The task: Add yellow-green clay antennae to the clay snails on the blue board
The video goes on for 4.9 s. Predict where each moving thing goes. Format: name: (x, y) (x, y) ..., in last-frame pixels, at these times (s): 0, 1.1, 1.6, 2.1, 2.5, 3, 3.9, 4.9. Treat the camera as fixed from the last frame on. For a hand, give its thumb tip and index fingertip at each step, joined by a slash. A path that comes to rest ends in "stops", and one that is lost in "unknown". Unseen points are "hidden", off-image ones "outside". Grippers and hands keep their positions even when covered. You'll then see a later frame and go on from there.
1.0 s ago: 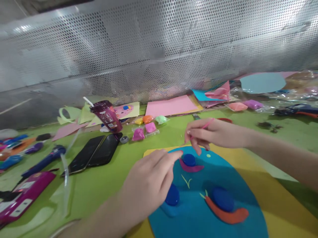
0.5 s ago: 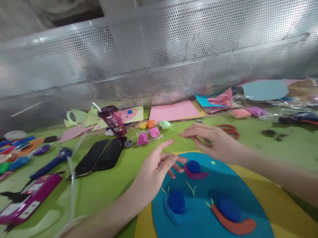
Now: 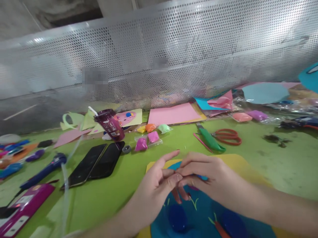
right hand: (180, 178)/(176, 185) (186, 179)/(184, 175) (189, 183)/(186, 180) (193, 181)/(185, 176) (190, 185)/(187, 180) (192, 185)/(190, 186) (187, 181)/(182, 178) (194, 149)/(189, 150)

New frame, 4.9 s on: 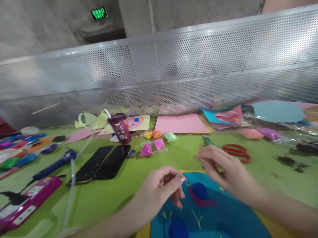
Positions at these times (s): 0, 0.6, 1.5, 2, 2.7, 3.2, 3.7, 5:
small yellow-green clay lump: hidden (181, 185) (177, 180) (180, 183) (182, 187) (182, 189) stops
left hand: (185, 175)/(185, 184) (187, 186)/(189, 192) (184, 181)/(186, 186) (183, 186)/(188, 190) (186, 189)/(189, 194) (186, 190)/(190, 195) (188, 190)/(190, 196) (188, 192)/(191, 198)
right hand: (202, 161)/(196, 161) (197, 156)/(198, 159) (197, 157)/(196, 162) (218, 167)/(196, 159) (219, 169)/(197, 158) (222, 170)/(200, 159) (226, 170)/(201, 160) (228, 166)/(200, 158)

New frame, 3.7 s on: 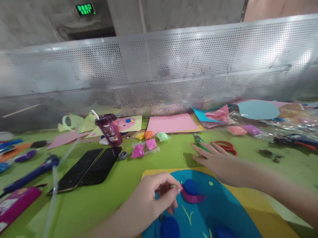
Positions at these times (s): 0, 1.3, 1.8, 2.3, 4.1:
right hand: (215, 165)/(193, 157) (217, 161)/(191, 156) (210, 167)/(183, 149) unknown

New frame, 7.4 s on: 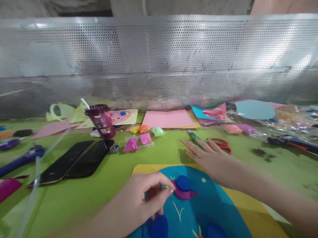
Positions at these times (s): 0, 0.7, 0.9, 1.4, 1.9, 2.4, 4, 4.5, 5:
small yellow-green clay lump: (166, 187) (166, 189) (167, 189) (167, 190) (167, 191) (167, 192) (175, 216) (175, 214) (176, 221)
thin yellow-green clay strip: hidden (190, 159) (189, 158) (189, 159) (190, 160) hidden (192, 206) (195, 211) (193, 210)
left hand: (172, 188)/(175, 194) (171, 191)/(174, 196) (172, 192)/(174, 196) (173, 193)/(175, 198) (173, 193)/(175, 197) (172, 195)/(176, 198) (174, 224)/(182, 220) (174, 218)/(182, 216) (176, 229)/(185, 224)
right hand: (210, 163)/(188, 153) (210, 161)/(188, 151) (208, 161)/(187, 151) (210, 163)/(186, 152) (209, 163)/(185, 152) (212, 147)/(182, 144) (212, 210)/(193, 210) (212, 197)/(189, 199) (206, 159)/(185, 156)

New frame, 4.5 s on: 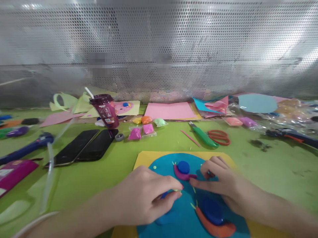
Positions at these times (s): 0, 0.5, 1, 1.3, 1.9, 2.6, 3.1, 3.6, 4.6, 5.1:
small yellow-green clay lump: (176, 190) (177, 196) (176, 191) (177, 192) (177, 193) (176, 191) (180, 200) hidden hidden hidden
short yellow-green clay strip: hidden hidden hidden (191, 149) hidden hidden hidden (193, 189) stops
left hand: (175, 194)/(183, 192) (177, 201)/(185, 198) (175, 195)/(184, 191) (175, 196)/(184, 192) (176, 196)/(184, 194) (176, 196)/(178, 195) (180, 203)/(181, 201) unknown
right hand: (209, 179)/(189, 180) (206, 149)/(186, 146) (203, 150)/(184, 144) (201, 146)/(189, 145) (194, 148)/(194, 148) (199, 188)/(199, 188) (199, 189)/(197, 190) (199, 187)/(193, 185) (205, 189)/(192, 190) (206, 184)/(206, 193)

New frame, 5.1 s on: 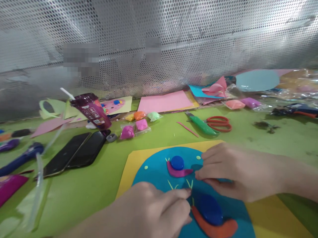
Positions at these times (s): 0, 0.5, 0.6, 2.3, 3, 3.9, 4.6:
small yellow-green clay lump: hidden hidden hidden hidden (151, 152) (159, 161) (161, 166)
left hand: (187, 217)/(183, 211) (184, 214)/(186, 208) (185, 214)/(185, 209) (174, 192)/(179, 190) (155, 153)/(158, 155) (160, 162)/(166, 164) (161, 168)/(166, 169)
right hand: (206, 179)/(206, 188) (197, 184)/(195, 186) (197, 184)/(200, 187) unknown

